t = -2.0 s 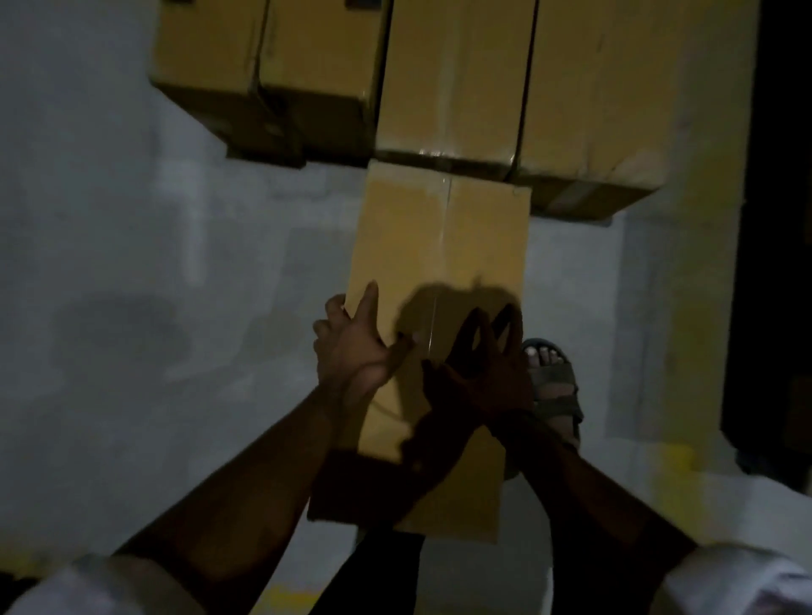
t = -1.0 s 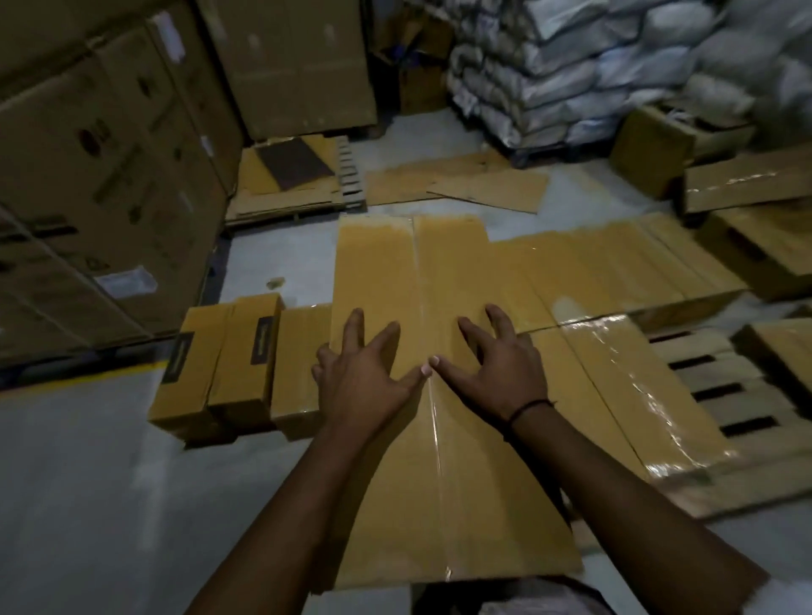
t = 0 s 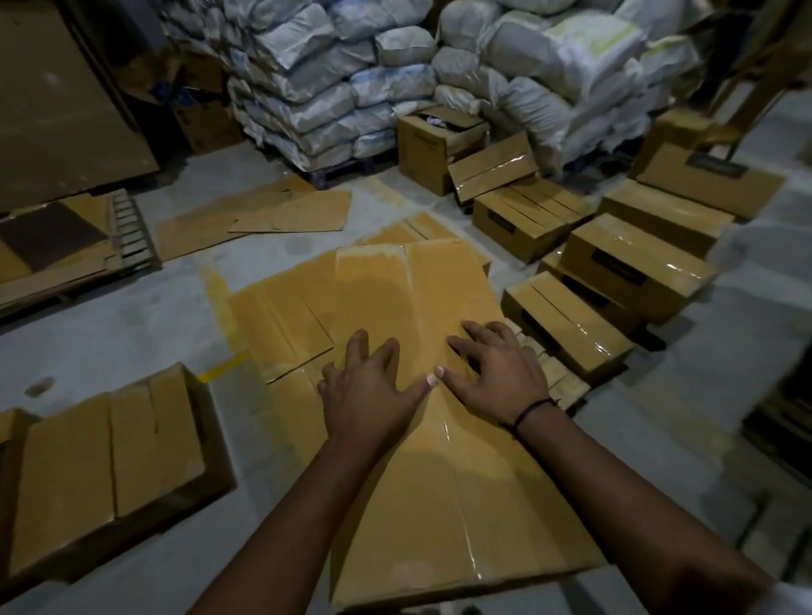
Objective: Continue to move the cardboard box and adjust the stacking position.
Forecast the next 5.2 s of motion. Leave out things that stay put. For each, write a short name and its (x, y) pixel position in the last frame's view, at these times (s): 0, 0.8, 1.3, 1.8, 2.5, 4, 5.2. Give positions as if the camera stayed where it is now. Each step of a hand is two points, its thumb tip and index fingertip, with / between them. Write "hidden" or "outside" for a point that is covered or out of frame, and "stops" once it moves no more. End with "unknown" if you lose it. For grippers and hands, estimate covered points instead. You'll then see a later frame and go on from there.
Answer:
brown taped cardboard box: (438, 399) (509, 302) (509, 300) (501, 330) (470, 349) stops
left hand: (434, 375)/(395, 342) (515, 261)/(480, 256) (519, 271)/(486, 268) (507, 314)/(476, 306) (476, 355)/(453, 338) (502, 387)/(470, 363) (493, 379)/(463, 355)
right hand: (440, 368)/(451, 338) (515, 263)/(518, 250) (519, 273)/(511, 261) (509, 315)/(497, 296) (484, 347)/(472, 324) (510, 353)/(517, 334) (477, 365)/(472, 347)

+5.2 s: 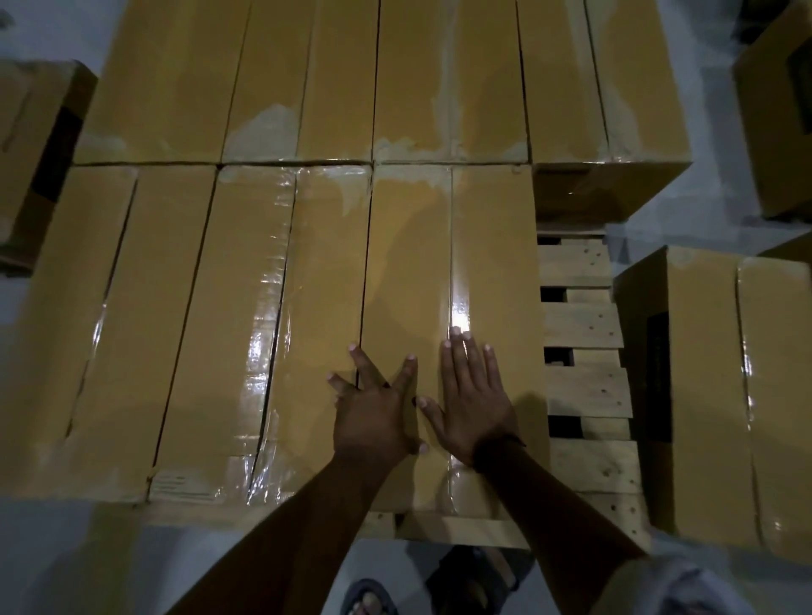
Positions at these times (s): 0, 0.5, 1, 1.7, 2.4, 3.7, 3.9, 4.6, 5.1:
brown taped cardboard box: (738, 399) (738, 399) (738, 399) (735, 395) (803, 435) (624, 341) (624, 335) stops
left hand: (428, 445)/(411, 350) (430, 445)/(408, 355) (494, 482)/(459, 397) (754, 447)/(710, 390) outside/(787, 382) (609, 404)/(575, 332) (609, 426)/(575, 340) (574, 527)/(595, 405) (601, 487)/(595, 370)
right hand: (421, 393)/(453, 341) (431, 433)/(460, 381) (560, 507)/(607, 440) (804, 436)/outside outside (660, 382)/(679, 314) (663, 397)/(689, 324) (692, 543)/(700, 420) (688, 428)/(747, 380)

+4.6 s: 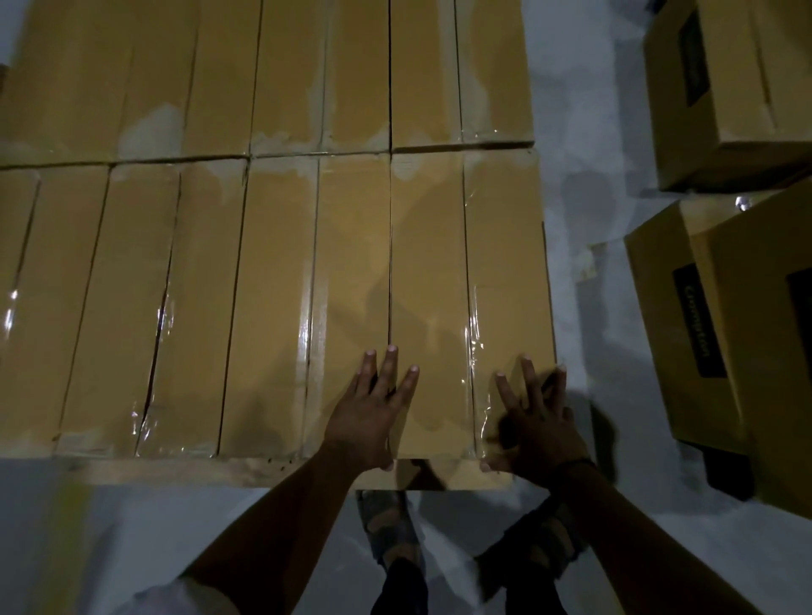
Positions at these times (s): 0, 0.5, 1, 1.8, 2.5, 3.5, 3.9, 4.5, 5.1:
brown taped cardboard box: (459, 70) (459, 70) (459, 70) (459, 70) (459, 70) (455, 46) (456, 53) (454, 60) (449, 62)
left hand: (395, 461)/(411, 363) (414, 428)/(414, 334) (410, 423)/(413, 328) (417, 417)/(413, 326) (415, 175)/(390, 149) (402, 147)/(396, 148) (395, 146)/(392, 147) (397, 152)/(395, 149) (436, 264)/(409, 220)
right hand: (481, 469)/(501, 372) (494, 379)/(553, 338) (468, 413)/(493, 349) (460, 417)/(480, 359) (491, 203)/(517, 157) (494, 160)/(518, 122) (496, 159)/(517, 129) (498, 157)/(517, 125) (456, 258)/(484, 214)

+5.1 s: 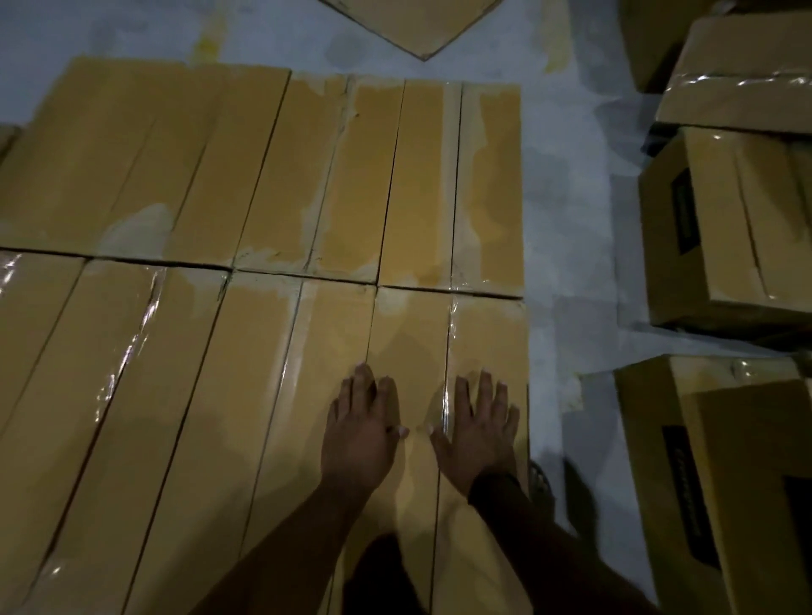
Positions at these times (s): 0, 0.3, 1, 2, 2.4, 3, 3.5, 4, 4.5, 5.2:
brown taped cardboard box: (761, 488) (761, 488) (761, 488) (773, 549) (725, 554) (471, 419) (462, 389) (461, 367) (459, 364) (447, 393)
left hand: (407, 426)/(385, 372) (370, 522)/(364, 451) outside/(592, 551) outside outside (506, 590)/(418, 464) (419, 606)/(356, 497) outside outside outside/(292, 612)
right hand: (430, 421)/(466, 374) (403, 520)/(459, 467) outside/(702, 580) outside outside (525, 597)/(564, 522) outside/(565, 529) outside outside outside

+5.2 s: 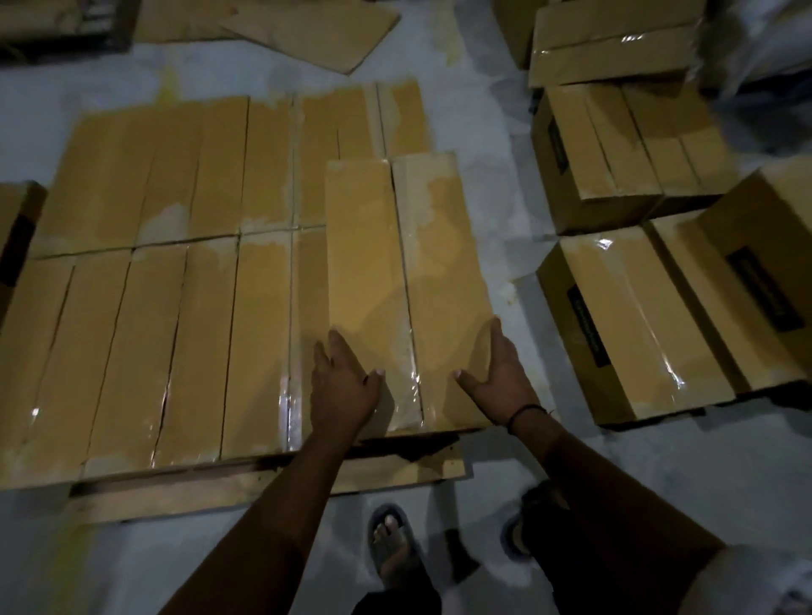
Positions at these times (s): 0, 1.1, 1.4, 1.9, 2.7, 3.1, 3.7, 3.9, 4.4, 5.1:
brown taped cardboard box: (409, 289) (400, 263) (399, 262) (399, 269) (408, 288) (408, 288) (414, 285) stops
brown taped cardboard box: (634, 323) (634, 323) (634, 323) (634, 323) (634, 323) (634, 323) (634, 323) (634, 323) (634, 314) (666, 325)
left hand: (382, 370)/(330, 333) (447, 165)/(426, 143) (446, 162)/(423, 144) (450, 170)/(430, 147) (416, 352)/(405, 311) (414, 360)/(401, 322) (581, 301)/(559, 269) (646, 293)/(616, 269) (637, 316)/(608, 301) (679, 311)/(645, 288)
right hand: (454, 372)/(499, 319) (460, 203)/(461, 207) (458, 198)/(459, 205) (456, 211)/(465, 207) (427, 336)/(442, 302) (429, 357)/(443, 322) (581, 312)/(594, 286) (652, 297)/(664, 278) (673, 309)/(679, 293) (683, 309)/(688, 288)

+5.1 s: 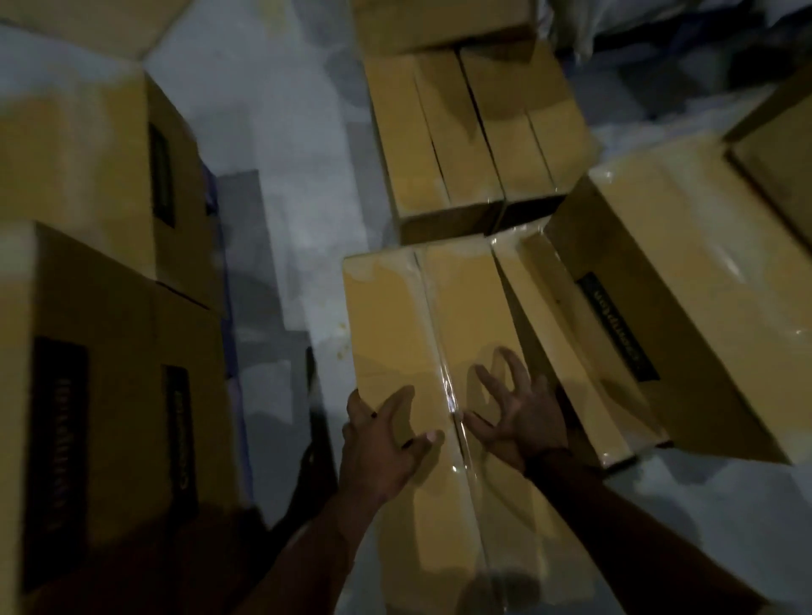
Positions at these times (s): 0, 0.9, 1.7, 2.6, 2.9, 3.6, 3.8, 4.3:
brown taped cardboard box: (457, 425) hidden hidden outside outside outside outside outside

